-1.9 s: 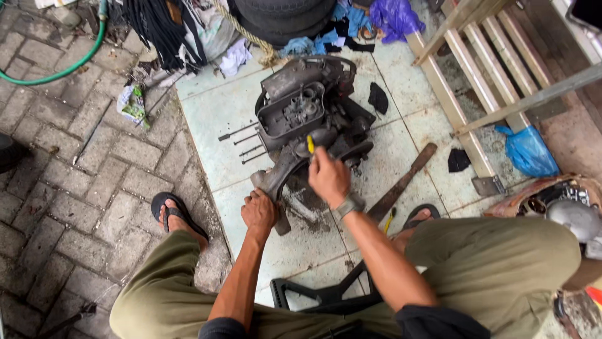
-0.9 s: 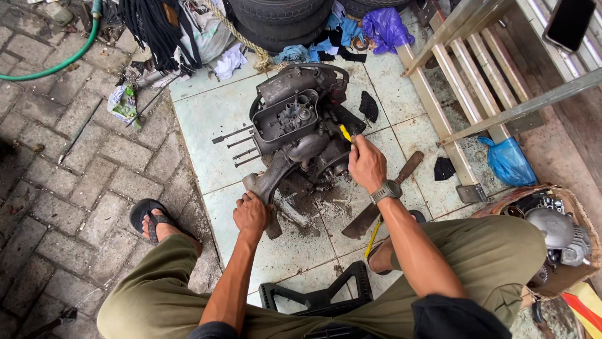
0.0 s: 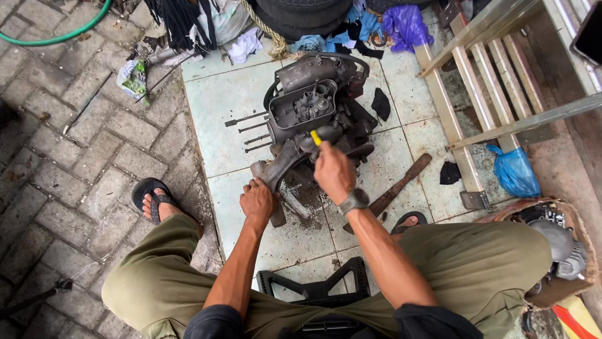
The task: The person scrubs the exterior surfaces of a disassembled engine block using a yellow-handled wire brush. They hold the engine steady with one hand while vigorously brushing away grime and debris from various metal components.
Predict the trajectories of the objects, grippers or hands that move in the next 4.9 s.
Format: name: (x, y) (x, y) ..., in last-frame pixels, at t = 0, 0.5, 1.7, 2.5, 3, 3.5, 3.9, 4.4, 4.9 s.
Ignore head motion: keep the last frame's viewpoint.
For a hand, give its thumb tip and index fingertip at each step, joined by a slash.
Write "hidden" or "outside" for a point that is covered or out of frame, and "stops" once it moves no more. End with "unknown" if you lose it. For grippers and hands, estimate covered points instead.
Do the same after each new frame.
yellow-handled wire brush: (317, 140) (305, 153) (300, 143) (297, 145) (299, 143) (299, 148) (299, 168) (298, 171) (297, 160)
left hand: (279, 195)/(256, 180) (277, 193)/(257, 180) (265, 191)/(257, 179) (267, 191)/(257, 181) (272, 192)/(258, 181) (268, 189)/(258, 180) (271, 191)/(259, 180) (278, 193)/(261, 183) (265, 186)/(262, 184)
right hand: (322, 157)/(318, 150) (315, 168)/(310, 161) (298, 148)/(300, 151) (296, 150)/(299, 152) (296, 146)/(299, 149) (301, 160)/(301, 155) (299, 181)/(303, 177) (302, 182)/(302, 175) (299, 171)/(305, 173)

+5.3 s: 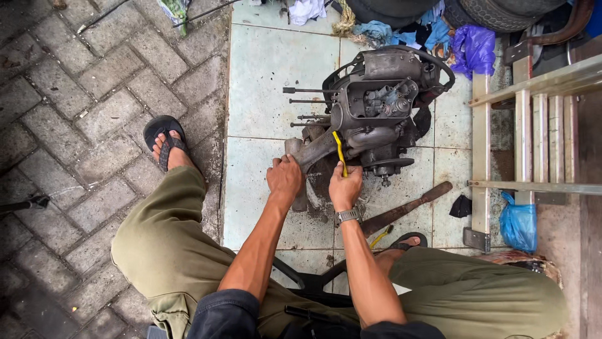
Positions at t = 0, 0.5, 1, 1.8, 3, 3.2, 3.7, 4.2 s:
yellow-handled wire brush: (340, 153) (342, 149) (338, 148) (337, 150) (346, 165) (344, 162) (334, 154) (334, 158)
right hand: (341, 164)/(344, 171) (346, 160)/(349, 165) (336, 160)/(340, 166) (338, 165)/(339, 173) (344, 180)/(342, 175) (343, 172)/(344, 166) (328, 160)/(331, 158) (328, 170)/(329, 165)

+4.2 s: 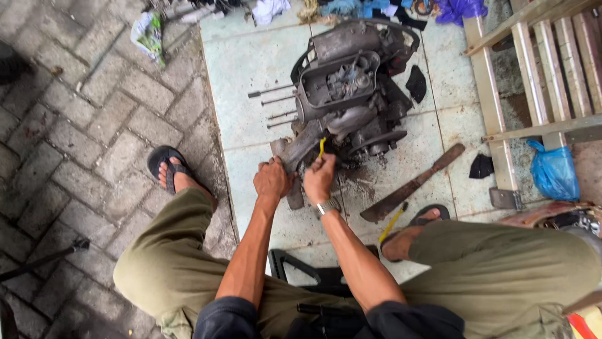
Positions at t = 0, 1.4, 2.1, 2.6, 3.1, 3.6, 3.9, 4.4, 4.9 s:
yellow-handled wire brush: (322, 149) (330, 146) (326, 151) (326, 150) (316, 155) (325, 145) (304, 166) (310, 172) (309, 171)
left hand: (295, 175)/(275, 159) (294, 175)/(274, 160) (294, 176)/(275, 161) (292, 178)/(274, 162) (287, 176)/(276, 162) (263, 162)/(262, 159) (267, 162)/(262, 158) (271, 167)/(268, 163) (277, 170)/(275, 169)
right hand: (318, 162)/(319, 157) (329, 157)/(327, 154) (331, 168)/(329, 164) (335, 169)/(331, 162) (325, 173)/(320, 167) (333, 164)/(328, 157) (318, 189)/(312, 177) (320, 187)/(316, 184) (316, 188)/(313, 180)

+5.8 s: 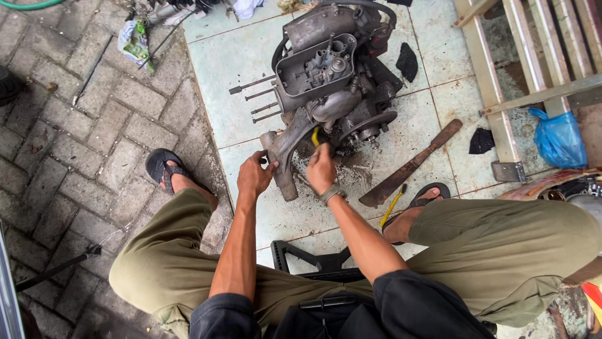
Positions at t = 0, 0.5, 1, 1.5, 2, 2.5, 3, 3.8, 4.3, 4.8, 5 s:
yellow-handled wire brush: (315, 138) (314, 143) (310, 144) (316, 141) (329, 146) (327, 143) (309, 151) (322, 153) (303, 140) (281, 149) (278, 151)
left hand: (277, 164)/(267, 154) (279, 163)/(268, 154) (277, 163)/(267, 156) (279, 164)/(268, 156) (278, 164)/(268, 155) (278, 164)/(269, 155) (277, 164)/(267, 155) (277, 164)/(268, 155) (256, 159)/(255, 150) (241, 153)/(241, 149) (233, 150)/(232, 144)
right hand: (313, 155)/(311, 151) (310, 154)/(309, 154) (305, 160)/(305, 157) (315, 157)/(313, 152) (333, 169)/(332, 160) (333, 165)/(330, 155) (315, 172)/(314, 162) (329, 167)/(327, 160) (316, 156)/(310, 148) (296, 166)/(289, 158) (298, 168)/(288, 158)

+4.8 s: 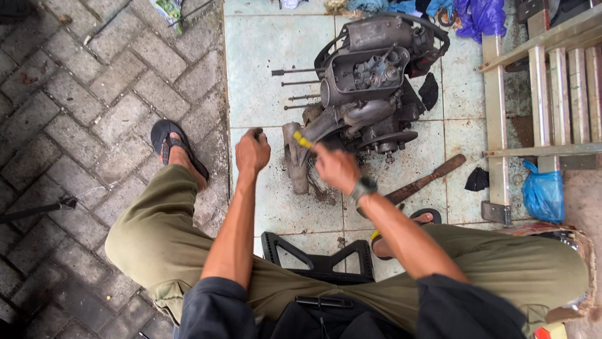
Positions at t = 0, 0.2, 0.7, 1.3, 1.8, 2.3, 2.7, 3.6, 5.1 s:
yellow-handled wire brush: (305, 142) (301, 143) (309, 123) (311, 127) (321, 119) (307, 110) (313, 131) (338, 146) (367, 120)
left hand: (263, 136)/(262, 133) (259, 132)/(257, 125) (246, 121)/(250, 115) (243, 113)/(247, 107) (243, 115)/(246, 110) (241, 112)/(244, 107) (249, 111)/(251, 106) (305, 107)/(306, 99) (327, 98)/(329, 79)
right hand: (315, 162)/(310, 153) (317, 165)/(309, 153) (327, 137)/(321, 129) (323, 145)/(319, 135) (329, 139)/(324, 136) (308, 132)/(305, 124) (316, 151)/(314, 145) (341, 165)/(342, 157) (361, 123)/(359, 120)

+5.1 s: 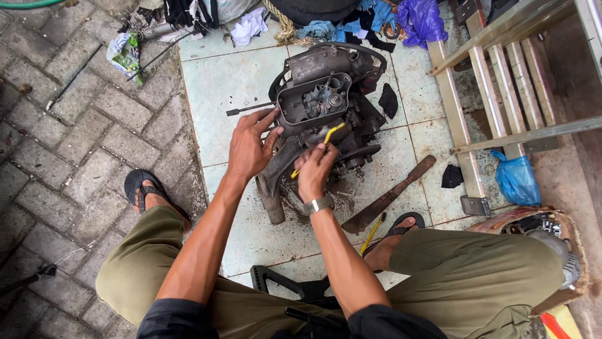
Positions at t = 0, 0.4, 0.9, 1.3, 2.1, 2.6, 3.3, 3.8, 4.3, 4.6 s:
yellow-handled wire brush: (325, 140) (305, 146) (325, 135) (307, 140) (359, 128) (351, 129) (337, 137) (344, 130) (342, 129) (348, 128)
right hand: (320, 144)/(318, 142) (311, 142)/(300, 143) (319, 137)/(309, 144) (303, 156)/(296, 158) (367, 143)/(363, 138) (356, 147)/(355, 139) (345, 150)/(341, 150) (353, 139)/(354, 139) stops

